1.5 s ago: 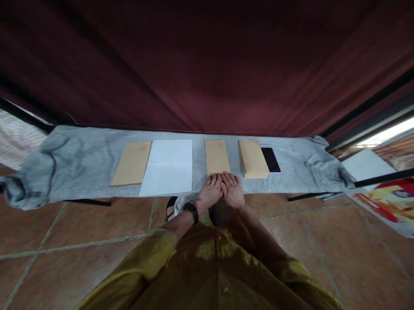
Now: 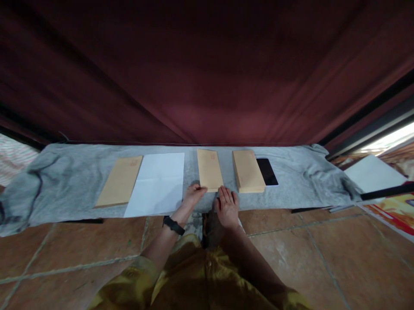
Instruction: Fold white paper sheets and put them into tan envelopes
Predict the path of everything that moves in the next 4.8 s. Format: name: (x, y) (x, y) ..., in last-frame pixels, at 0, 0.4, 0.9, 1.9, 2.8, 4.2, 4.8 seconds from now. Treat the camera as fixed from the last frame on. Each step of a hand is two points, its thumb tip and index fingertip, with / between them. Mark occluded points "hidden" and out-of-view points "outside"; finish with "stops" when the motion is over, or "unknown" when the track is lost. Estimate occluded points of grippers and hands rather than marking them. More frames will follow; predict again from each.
left hand: (206, 189)/(205, 192) (214, 184)/(211, 189) (209, 189)/(206, 193) (205, 191)/(205, 195) (212, 202)/(215, 190) (211, 205)/(211, 192) (218, 204)/(219, 192)
right hand: (218, 199)/(218, 188) (219, 192)/(215, 183) (213, 189)/(215, 195) (219, 200)/(214, 191) (218, 200)/(213, 191) (224, 200)/(222, 189) (224, 200)/(222, 190)

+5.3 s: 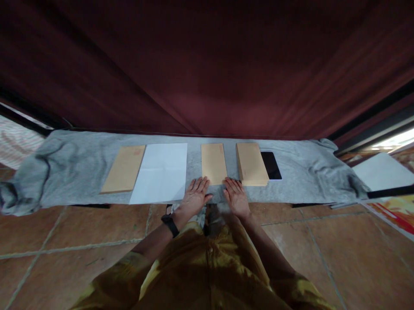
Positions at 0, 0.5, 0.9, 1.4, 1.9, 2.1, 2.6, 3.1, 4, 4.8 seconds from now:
tan envelope: (213, 163) (214, 163) (213, 163) (214, 164) (213, 164) (213, 164) (212, 164) (215, 166) (251, 156) (252, 161)
left hand: (210, 196)/(210, 182) (210, 196)/(210, 184) (210, 196)/(209, 183) (206, 183)/(207, 181) (208, 180)/(206, 181) (210, 180)/(207, 181) (210, 183)/(205, 180) (213, 187)/(208, 183) stops
right hand: (224, 191)/(222, 181) (217, 190)/(215, 180) (222, 191)/(221, 180) (224, 191)/(223, 180) (224, 191)/(223, 180) (224, 190)/(223, 180) (227, 190)/(226, 179) (224, 186)/(224, 188) (254, 174)/(258, 178) (255, 176)/(256, 181)

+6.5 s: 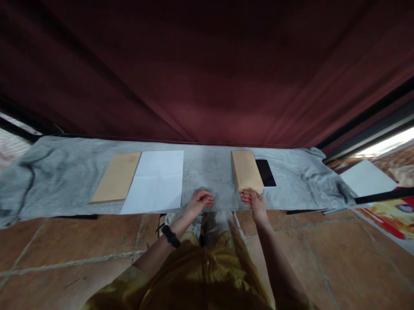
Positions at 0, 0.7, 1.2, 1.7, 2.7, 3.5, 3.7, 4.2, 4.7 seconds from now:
white paper sheet: (157, 179) (157, 179) (155, 181) (163, 180) (195, 177) (196, 177) (196, 177) (196, 178) (198, 180)
left hand: (211, 196)/(209, 196) (147, 187)/(145, 180) (140, 200)/(136, 195) (143, 197)/(142, 189) (190, 189)/(192, 178) (190, 188)/(186, 177) (185, 187)/(181, 177) (179, 180)/(176, 173) unknown
right hand: (248, 186)/(244, 192) (214, 197)/(210, 198) (179, 194)/(180, 199) (188, 194)/(191, 199) (218, 192)/(216, 187) (211, 185)/(211, 175) (212, 184)/(212, 176) (216, 184)/(215, 175) (219, 178)/(217, 175)

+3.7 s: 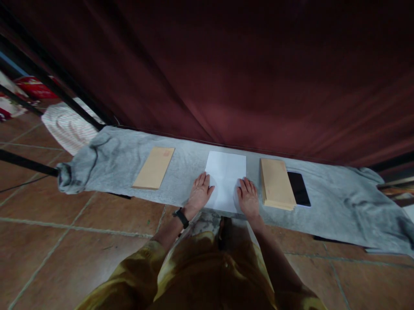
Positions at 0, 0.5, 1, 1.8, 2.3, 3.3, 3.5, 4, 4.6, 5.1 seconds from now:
white paper sheet: (224, 179) (223, 180) (225, 183) (222, 179) (231, 153) (231, 160) (229, 170) (223, 185) (223, 183) (225, 180)
left hand: (212, 187)/(209, 177) (207, 179)/(205, 172) unknown
right hand: (239, 190)/(240, 181) (243, 190)/(242, 180) (246, 184)/(244, 181) (247, 180)/(248, 183) (259, 170)/(256, 174) (254, 180)/(252, 183) (249, 189)/(248, 191) (245, 203)/(242, 201) (246, 202)/(243, 200) (246, 196)/(244, 198)

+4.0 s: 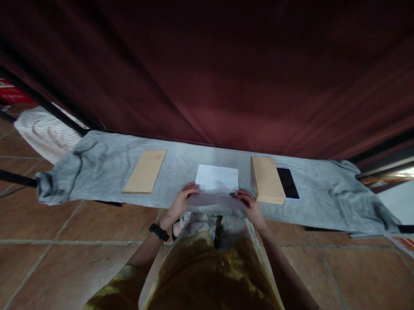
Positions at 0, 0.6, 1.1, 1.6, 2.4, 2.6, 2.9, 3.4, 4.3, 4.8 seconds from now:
left hand: (197, 198)/(199, 195) (197, 196)/(199, 194) (196, 187)/(195, 191) (196, 188)/(194, 191) (196, 188)/(194, 182) (197, 189)/(198, 180) (216, 195)/(220, 188) (217, 195)/(219, 186) (213, 194)/(217, 185) (212, 200)/(214, 188)
right hand: (239, 201)/(236, 199) (240, 199)/(236, 198) (239, 194)/(237, 196) (239, 193)/(238, 195) (240, 195)/(237, 187) (239, 195)/(237, 187) (239, 195)/(237, 187) (226, 197)/(224, 187) (217, 196)/(215, 187) (219, 200)/(217, 190)

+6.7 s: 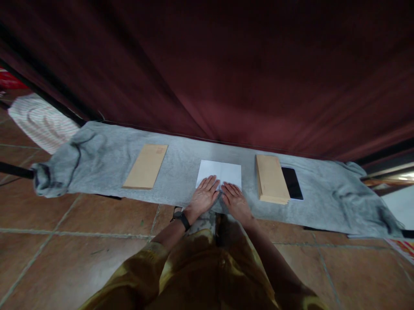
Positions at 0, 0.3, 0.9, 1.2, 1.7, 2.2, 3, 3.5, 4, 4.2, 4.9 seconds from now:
left hand: (218, 193)/(220, 182) (219, 193)/(220, 183) (219, 194)/(220, 182) (219, 190)/(219, 180) (224, 175)/(221, 165) (212, 173)/(208, 163) (220, 179)/(222, 167) (216, 176)/(215, 166) (210, 178)/(208, 167) (206, 179)/(203, 168) (200, 184)/(196, 176)
right hand: (224, 196)/(221, 187) (224, 184)/(221, 177) (222, 176)/(221, 168) (227, 177)/(227, 169) (227, 177)/(228, 168) (230, 177)/(232, 168) (220, 172)/(220, 164) (221, 176)/(224, 167) (233, 180)/(236, 170) (238, 182)/(240, 172) (222, 203)/(222, 191)

